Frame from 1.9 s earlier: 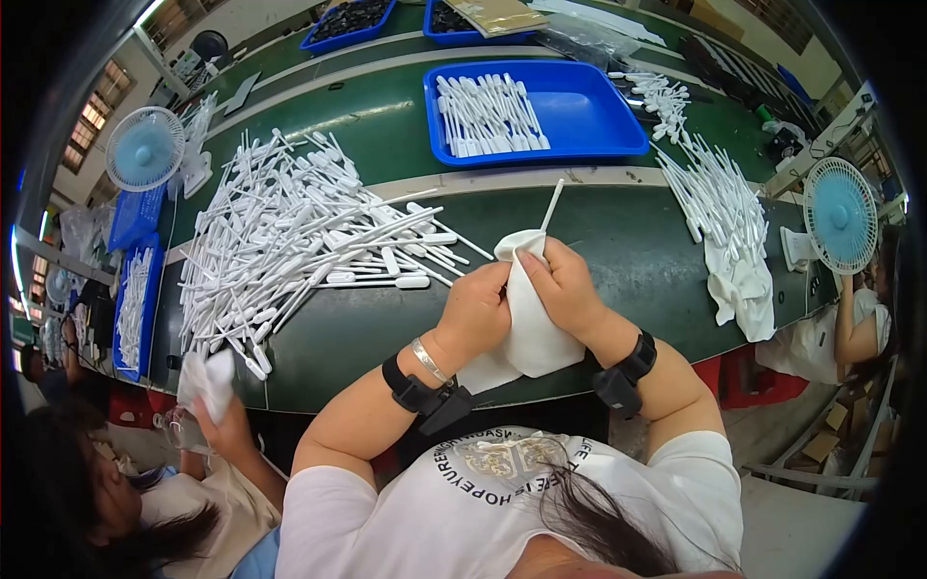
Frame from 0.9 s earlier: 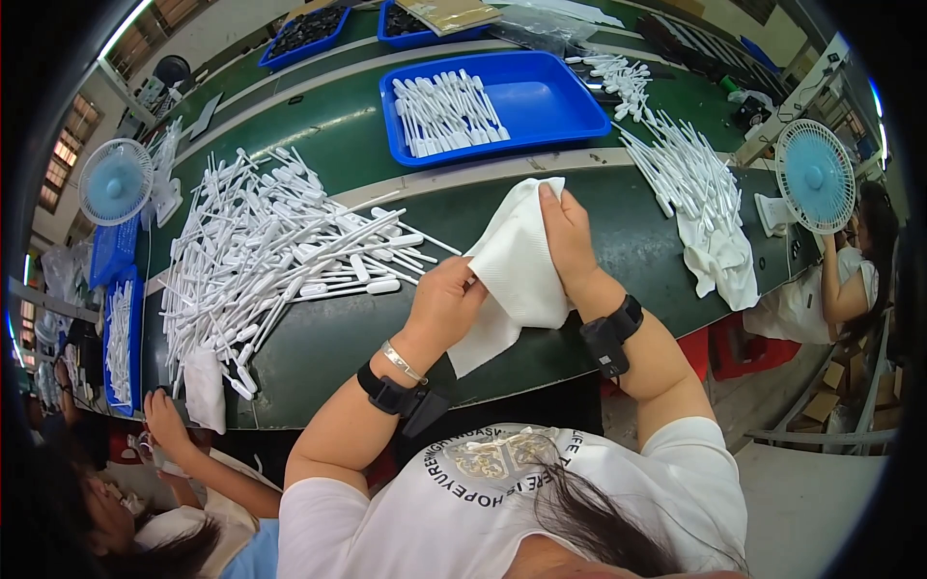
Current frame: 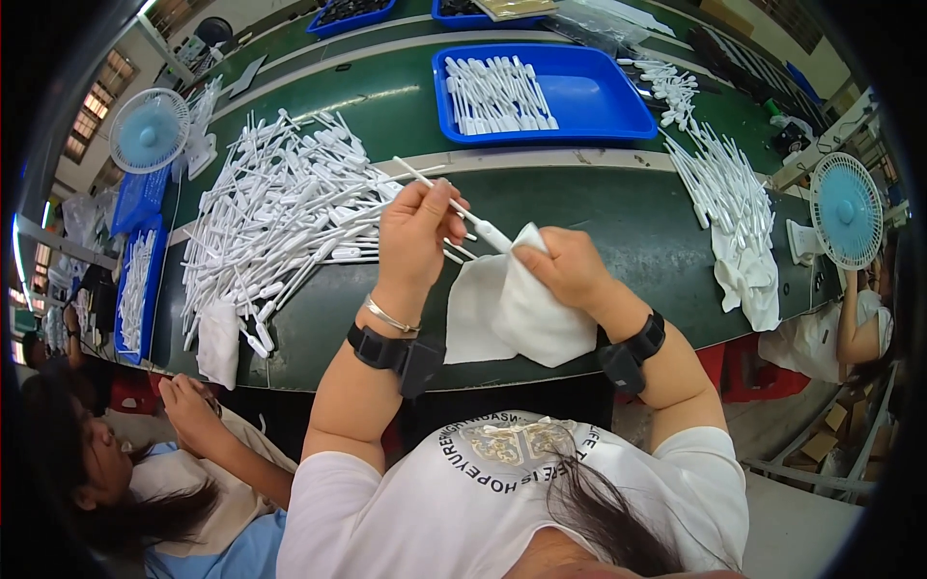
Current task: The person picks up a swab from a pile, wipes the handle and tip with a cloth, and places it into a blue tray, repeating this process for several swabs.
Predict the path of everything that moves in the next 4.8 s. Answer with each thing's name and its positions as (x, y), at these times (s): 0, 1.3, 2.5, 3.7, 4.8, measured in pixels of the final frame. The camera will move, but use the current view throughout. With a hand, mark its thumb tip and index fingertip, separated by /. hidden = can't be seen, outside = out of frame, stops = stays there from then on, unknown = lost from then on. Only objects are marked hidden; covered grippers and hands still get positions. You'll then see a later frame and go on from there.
white wiping cloth: (527, 307) (521, 315) (512, 322) (514, 315) (520, 285)
white long-handled swab: (458, 207) (467, 202) (566, 105) stops
white long-handled swab: hidden hidden hidden (375, 286) (484, 184)
left hand: (448, 187)/(464, 199) (447, 186)/(468, 188) (420, 191)/(417, 193) (396, 288)/(377, 285) (493, 201)/(505, 212)
right hand: (517, 255)/(532, 251) (510, 245)/(507, 247) (510, 258)/(525, 259) (508, 258)/(522, 259) (539, 225)/(532, 232)

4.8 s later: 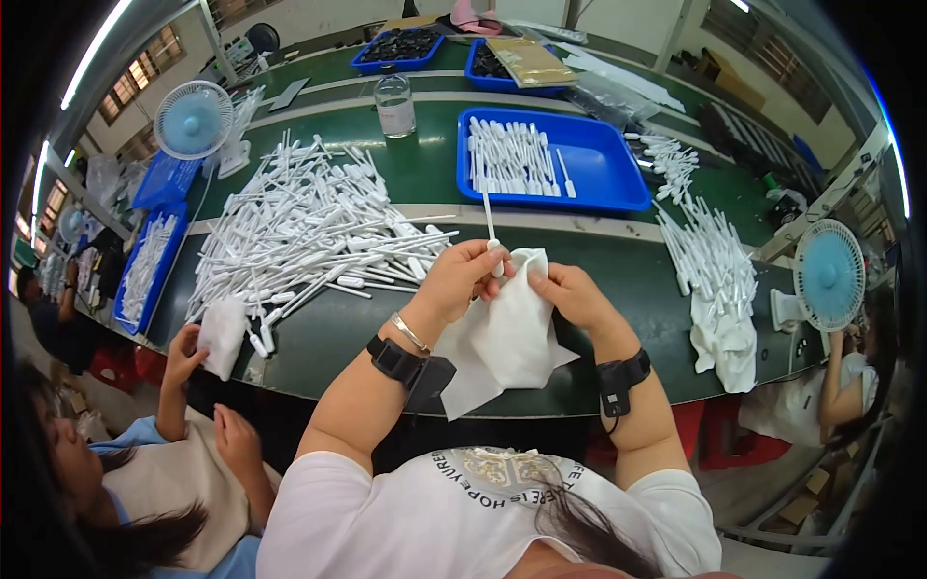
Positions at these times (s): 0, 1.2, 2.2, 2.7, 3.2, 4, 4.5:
white wiping cloth: (510, 330) (520, 330) (528, 303) (549, 321) (491, 348) (510, 338) (510, 348)
white long-handled swab: (491, 234) (548, 272) (575, 279) (588, 283) (481, 251) (475, 258) (482, 272)
left hand: (497, 251)/(505, 262) (527, 320)/(532, 308) (534, 320)/(541, 299) (538, 310)/(537, 286) (480, 245)/(492, 241) (455, 240)/(470, 233) (463, 252)/(480, 240)
right hand: (534, 278)/(527, 284) (529, 291)/(522, 282) (575, 253)/(559, 249) (558, 278)/(545, 267) (503, 300)/(504, 280) (524, 279)/(503, 274) (511, 289)/(489, 297)

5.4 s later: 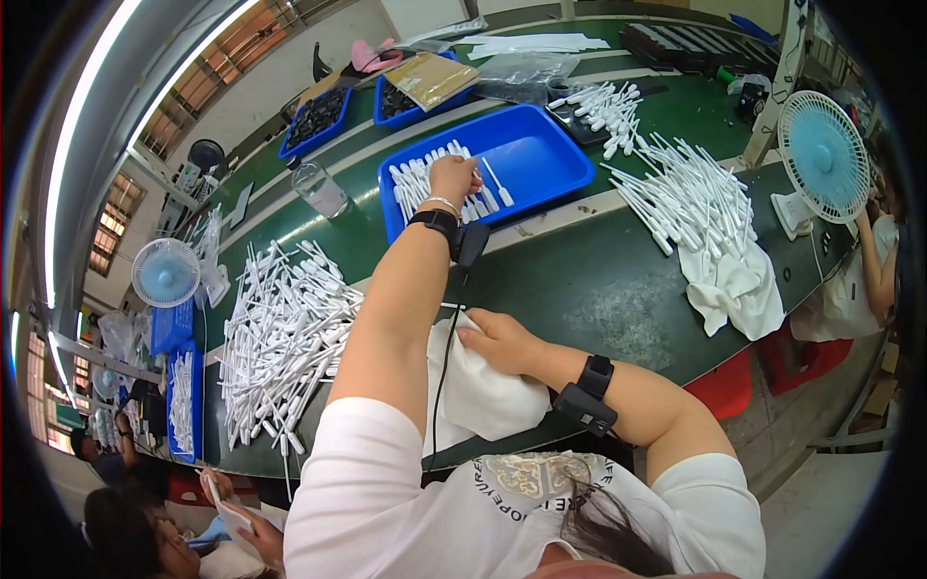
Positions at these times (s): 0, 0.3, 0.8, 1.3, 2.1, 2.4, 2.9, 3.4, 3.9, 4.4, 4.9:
white wiping cloth: (482, 384) (466, 388) (469, 389) (473, 385) (485, 381) (487, 378) (482, 380) (481, 370) (491, 360) (475, 379) (484, 381)
white long-handled swab: hidden hidden hidden (370, 363) (422, 296) (426, 292) (467, 307) (482, 301) (490, 303) (456, 300) (405, 322)
left hand: (473, 155)/(477, 168) (460, 164)/(466, 169) (328, 375)/(330, 373) (341, 373)/(340, 369) (436, 335)/(443, 340) (443, 333)/(447, 340) (477, 350)/(472, 346) (475, 341)/(484, 335) (484, 364)/(490, 344) (433, 340)/(433, 312) (393, 313)/(408, 308)
right hand: (461, 333)/(460, 330) (458, 334)/(459, 331) (462, 327)/(455, 328) (467, 324)/(458, 323) (479, 331)/(481, 321) (484, 329)/(483, 325) (474, 326)/(466, 319) (472, 320)/(463, 317) (488, 300)/(478, 301) (462, 350)/(457, 330) (468, 342)/(466, 327)

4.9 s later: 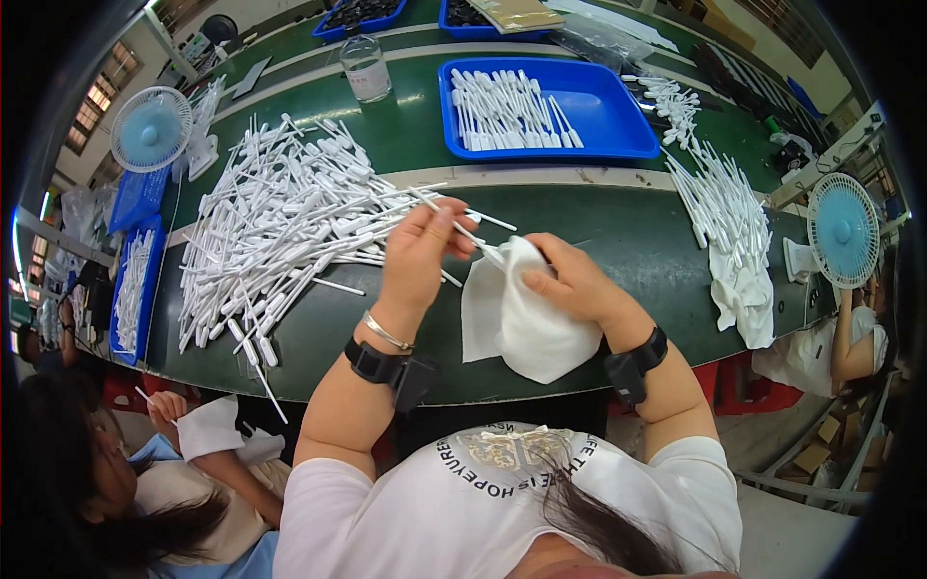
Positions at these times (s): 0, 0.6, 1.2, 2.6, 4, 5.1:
white wiping cloth: (530, 316) (525, 331) (512, 308) (517, 317) (540, 308) (520, 332)
white long-handled swab: (461, 229) (475, 247) (499, 198) hidden hidden hidden
white long-handled swab: hidden hidden hidden (420, 258) (512, 235) (648, 196)
left hand: (455, 214)/(471, 214) (454, 233)/(471, 229) (524, 203)/(528, 195) (413, 253)/(420, 246) (512, 276)/(511, 276) (632, 248)/(620, 246)
right hand: (526, 269)/(522, 253) (518, 278)/(510, 264) (528, 240)/(520, 239) (519, 250)/(510, 253) (548, 243)/(549, 231) (520, 266)/(526, 277)

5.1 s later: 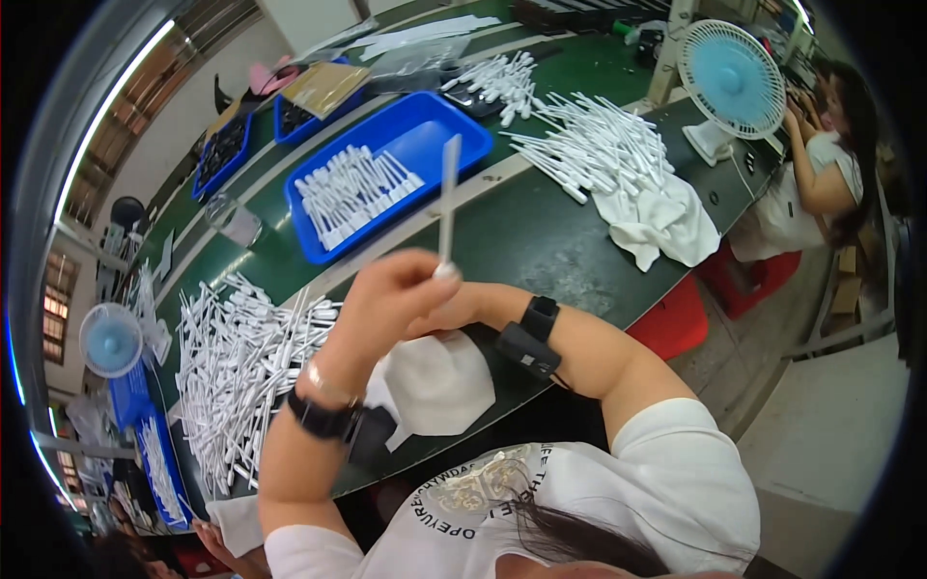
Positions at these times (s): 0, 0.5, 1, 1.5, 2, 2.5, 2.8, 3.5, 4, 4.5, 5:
white wiping cloth: (435, 384) (447, 398) (421, 377) (421, 376) (419, 372) (416, 357) (419, 359) (420, 362) (424, 363) (426, 371) (412, 359)
white long-handled swab: (448, 217) (581, 183) hidden hidden hidden hidden hidden hidden hidden hidden hidden
white long-handled swab: hidden hidden hidden (333, 323) (286, 309) (403, 302) (407, 299) (388, 301) (404, 302) (409, 307) (402, 299)
left hand: (455, 276)/(448, 278) (592, 176)/(587, 187) (425, 201)/(425, 209) (333, 326)/(331, 316) (288, 308)/(286, 288) (395, 338)/(392, 327) (404, 341)/(401, 336) (395, 349)/(402, 346) (413, 351)/(412, 337) (411, 348)/(422, 335) (406, 352)/(401, 332)
right hand: (404, 330)/(417, 335) (426, 312)/(417, 301) (398, 338)/(410, 335) (404, 334)/(412, 338) (406, 328)/(409, 332) (406, 304)/(395, 301) (403, 317)/(394, 308) (406, 312)/(413, 307) (397, 320)/(394, 316) (397, 323)/(388, 325) (399, 307)/(395, 309)

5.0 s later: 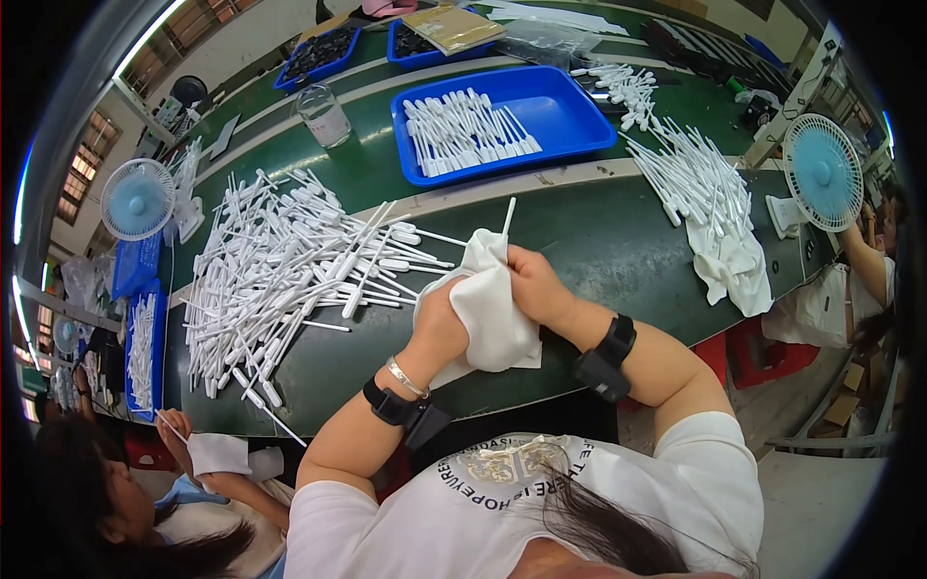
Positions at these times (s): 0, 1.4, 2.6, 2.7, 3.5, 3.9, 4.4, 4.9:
white wiping cloth: (490, 310) (483, 362) (494, 353) (486, 358) (495, 351) (493, 347) (493, 317) (493, 315)
white long-handled swab: (503, 246) (465, 276) (477, 94) (470, 100) hidden hidden hidden hidden
white long-handled swab: hidden hidden hidden hidden (358, 267) (365, 252) (428, 217) (437, 224)
left hand: (490, 300)/(491, 278) (447, 261)/(457, 261) (492, 100)/(484, 95) (491, 106)/(483, 104) (356, 279)/(342, 278) (376, 298)/(369, 302) (450, 262)/(459, 257) (451, 259)/(463, 269)
right hand: (497, 253)/(488, 254) (476, 295)/(478, 291) (466, 287)/(472, 304) (466, 292)/(473, 308) (470, 289)/(477, 303) (476, 274)/(476, 291) (507, 230)/(497, 235) (519, 277)/(528, 260)

